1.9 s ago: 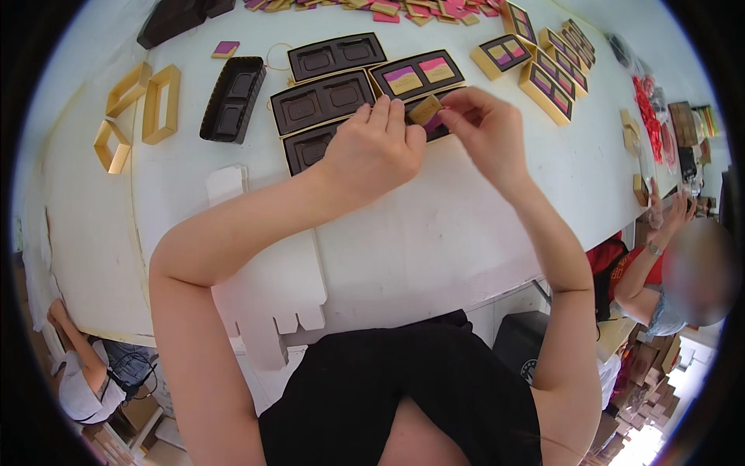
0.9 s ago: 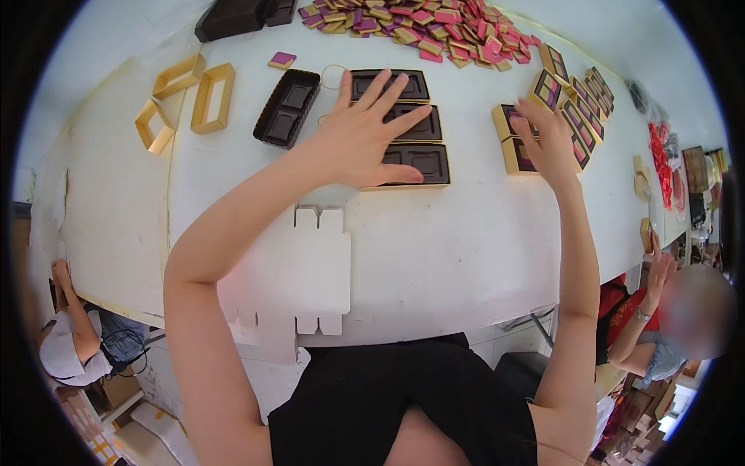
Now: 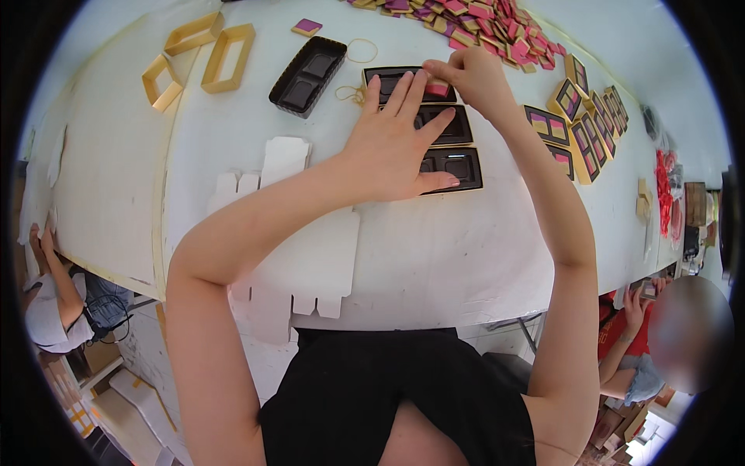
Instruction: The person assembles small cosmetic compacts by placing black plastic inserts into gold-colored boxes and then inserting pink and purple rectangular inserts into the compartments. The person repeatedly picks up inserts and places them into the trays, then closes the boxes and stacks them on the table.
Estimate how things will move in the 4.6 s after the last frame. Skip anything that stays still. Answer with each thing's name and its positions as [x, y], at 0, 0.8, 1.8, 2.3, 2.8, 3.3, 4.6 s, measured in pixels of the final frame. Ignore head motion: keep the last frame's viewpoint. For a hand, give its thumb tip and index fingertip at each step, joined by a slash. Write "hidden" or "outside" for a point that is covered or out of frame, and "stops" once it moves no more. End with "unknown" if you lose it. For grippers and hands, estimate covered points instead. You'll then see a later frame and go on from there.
gold box with black tray: [409, 85] [409, 85] [409, 85] [397, 82] [400, 78] [396, 75] [408, 81]
left hand: [450, 180]/[448, 109] [453, 182]/[433, 90] [416, 163]/[375, 93] [422, 151]/[384, 92] [338, 291]/[346, 239] [145, 196]/[193, 145] [433, 205]/[427, 119]
right hand: [426, 75]/[453, 77] [441, 30]/[437, 18] [418, 95]/[395, 73] [410, 100]/[383, 76] [411, 62]/[390, 48] [398, 63]/[376, 52] [435, 11]/[434, 3]

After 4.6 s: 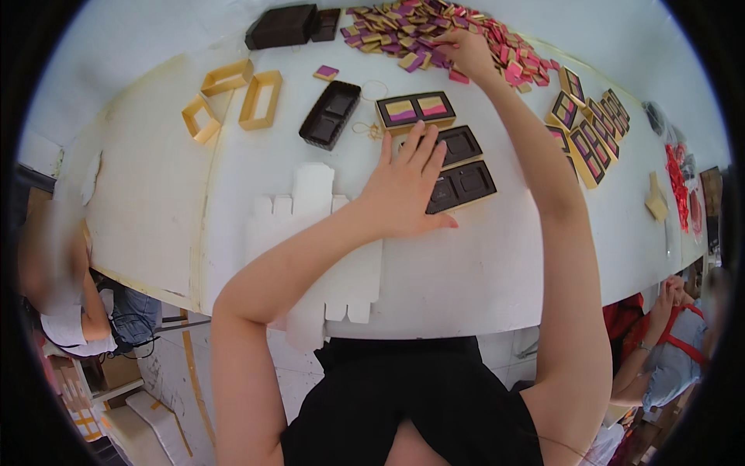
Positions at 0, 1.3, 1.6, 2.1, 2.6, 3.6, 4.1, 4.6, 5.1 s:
gold box with black tray: [440, 148] [447, 155] [452, 150] stops
purple and gold insert: hidden [482, 91] [469, 110] [440, 153] [451, 150] stops
pink and gold insert: hidden hidden hidden hidden [463, 68] [466, 184] [479, 184] [479, 184] hidden
left hand: [450, 222]/[438, 144] [442, 217]/[447, 129] [440, 214]/[435, 117] [443, 216]/[441, 128] [455, 220]/[446, 152] [455, 205]/[446, 146] [455, 207]/[444, 147] [439, 214]/[442, 140] [448, 213]/[440, 129]
right hand: [438, 48]/[436, 40] [491, 79]/[481, 80] [466, 133]/[456, 130] [469, 175]/[448, 167] [473, 69]/[466, 62] [481, 185]/[473, 158] [473, 138]/[462, 127] [454, 77]/[445, 53] [451, 211]/[446, 182]

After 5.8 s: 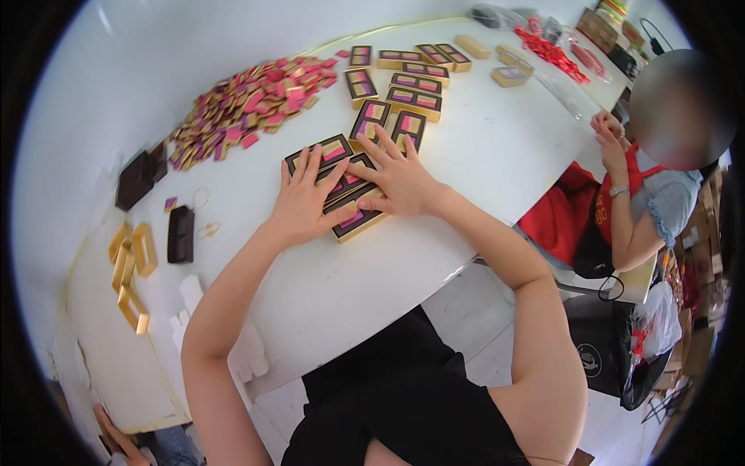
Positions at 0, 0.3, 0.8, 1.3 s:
gold box with black tray: [319, 156] [356, 117] [344, 108] [344, 108]
gold box with black tray: [345, 181] [380, 135] [367, 125] [367, 125]
gold box with black tray: [361, 213] [396, 160] [391, 143] [391, 143]
pink and gold insert: [333, 150] [369, 112] hidden hidden
purple and gold insert: [350, 218] [383, 164] hidden hidden
left hand: [355, 211]/[342, 160] [382, 150]/[373, 115] [159, 239]/[140, 228] [139, 317]/[127, 317]
right hand: [356, 206]/[346, 163] [391, 146]/[384, 120] [417, 110]/[413, 103] [423, 114]/[418, 109]

